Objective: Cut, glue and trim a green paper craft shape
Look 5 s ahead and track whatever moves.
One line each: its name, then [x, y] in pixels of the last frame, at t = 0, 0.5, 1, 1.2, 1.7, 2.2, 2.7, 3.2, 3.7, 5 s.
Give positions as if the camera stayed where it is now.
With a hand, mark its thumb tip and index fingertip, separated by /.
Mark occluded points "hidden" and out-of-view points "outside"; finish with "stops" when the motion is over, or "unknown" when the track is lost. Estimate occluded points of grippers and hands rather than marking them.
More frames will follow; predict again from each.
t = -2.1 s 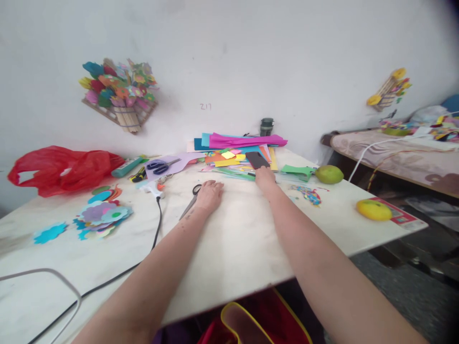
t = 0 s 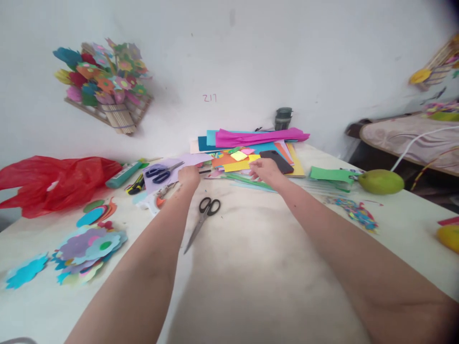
bunch of green and blue paper strips: [248, 182] [248, 182] [245, 180] [243, 180] [242, 176] [245, 148] [243, 171] [225, 152] [232, 164] [259, 188]
left hand: [196, 175]/[199, 172] [220, 168]/[220, 166] unknown
right hand: [250, 167]/[248, 169] [266, 187]/[260, 175] [261, 187]/[255, 179] [258, 188]/[254, 183] [259, 184]/[254, 178] [247, 163]/[246, 163] [239, 173]/[236, 168] [248, 160]/[244, 167] [249, 159]/[241, 174] unknown

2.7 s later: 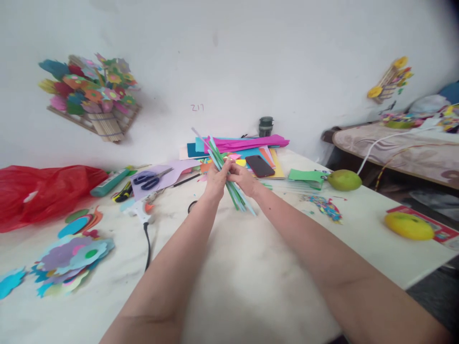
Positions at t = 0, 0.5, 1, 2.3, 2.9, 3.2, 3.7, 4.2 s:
bunch of green and blue paper strips: [227, 175] [210, 159] [216, 169] [240, 190] stops
left hand: [231, 158]/[231, 161] [208, 142]/[212, 150] [227, 159]/[222, 171] [242, 189]/[243, 189] [237, 179]/[237, 181] [218, 167]/[219, 177] [226, 173]/[227, 176] [228, 176]/[232, 176]
right hand: [225, 177]/[222, 172] [233, 165]/[230, 171] [233, 164]/[227, 178] unknown

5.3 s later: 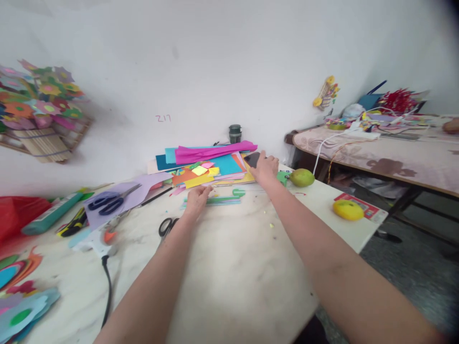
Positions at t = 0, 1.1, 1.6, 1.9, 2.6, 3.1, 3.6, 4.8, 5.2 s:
black smartphone: [255, 160] hidden [266, 173] stops
left hand: [211, 186]/[212, 190] [212, 192]/[219, 190] [215, 189]/[220, 187] [208, 186]/[212, 185] [198, 184]/[199, 183] [210, 180]/[212, 181] [204, 180]/[205, 178] [206, 182]/[203, 170] [207, 182]/[204, 172]
right hand: [252, 168]/[263, 155] [255, 175]/[259, 172] [236, 179]/[237, 178] [237, 177]/[235, 179] [234, 166]/[232, 168] [231, 166]/[232, 166] [230, 163]/[230, 162] [231, 179]/[233, 181] [232, 176]/[232, 179]

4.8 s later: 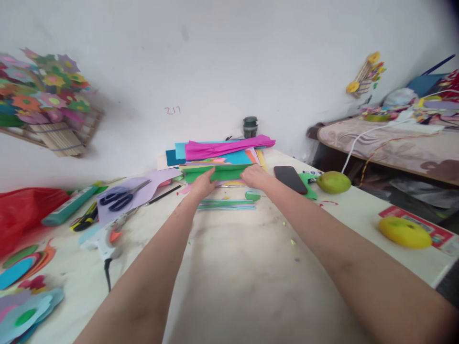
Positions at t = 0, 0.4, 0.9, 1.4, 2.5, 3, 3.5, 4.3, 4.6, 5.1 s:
left hand: [216, 181]/[214, 168] [217, 181]/[215, 169] [225, 186]/[223, 178] [224, 184]/[224, 175] [221, 171]/[222, 167] [228, 175]/[224, 170] [228, 176]/[225, 170] [231, 177]/[226, 171] [232, 180]/[227, 171] [227, 180]/[227, 172]
right hand: [245, 179]/[246, 180] [246, 176]/[245, 178] [246, 186]/[242, 177] [261, 183]/[248, 177] [261, 174]/[258, 173] [255, 167]/[256, 165] [252, 169]/[257, 172] [255, 175]/[253, 176] [262, 181]/[253, 177] [260, 181]/[254, 179]

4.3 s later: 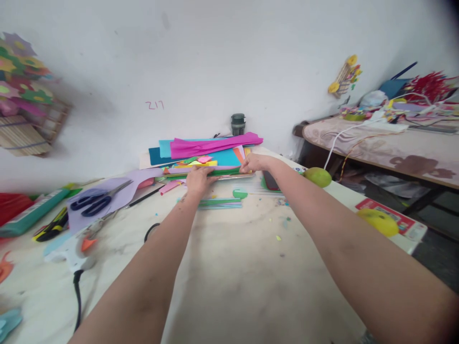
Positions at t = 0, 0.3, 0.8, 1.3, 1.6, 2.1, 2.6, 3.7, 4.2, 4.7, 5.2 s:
left hand: [217, 175]/[213, 170] [219, 178]/[214, 169] [214, 178]/[215, 171] [207, 175]/[206, 173] [204, 179]/[205, 177] [213, 181]/[213, 178] [215, 185]/[216, 179] [223, 184]/[220, 175] [224, 184]/[220, 175] [224, 183]/[221, 175] [226, 171]/[222, 174]
right hand: [242, 173]/[240, 174] [249, 179]/[241, 175] [247, 179]/[241, 177] [240, 179]/[238, 176] [239, 179]/[239, 178] [235, 169]/[237, 165] [239, 169]/[237, 171] [245, 168]/[243, 170] [244, 168]/[245, 172] unknown

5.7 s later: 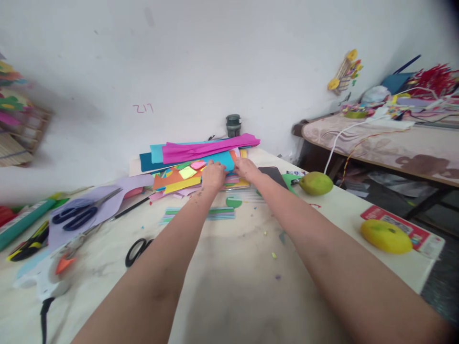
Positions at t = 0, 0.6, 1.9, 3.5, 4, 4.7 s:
turquoise paper sheet: [222, 161] [222, 162] [219, 163] [181, 123] [138, 191] [123, 185]
black-handled scissors: [136, 254] [136, 254] [136, 254] [136, 254] [136, 254] [141, 263]
left hand: [228, 172]/[225, 172] [223, 174]/[225, 176] [217, 178]/[218, 173] [194, 176]/[191, 181] [98, 192]/[128, 181] [22, 202]/[63, 184]
right hand: [234, 170]/[234, 170] [231, 171]/[234, 173] [223, 165]/[222, 166] [189, 87]/[188, 119] [164, 188]/[174, 200] [148, 271]/[128, 262]

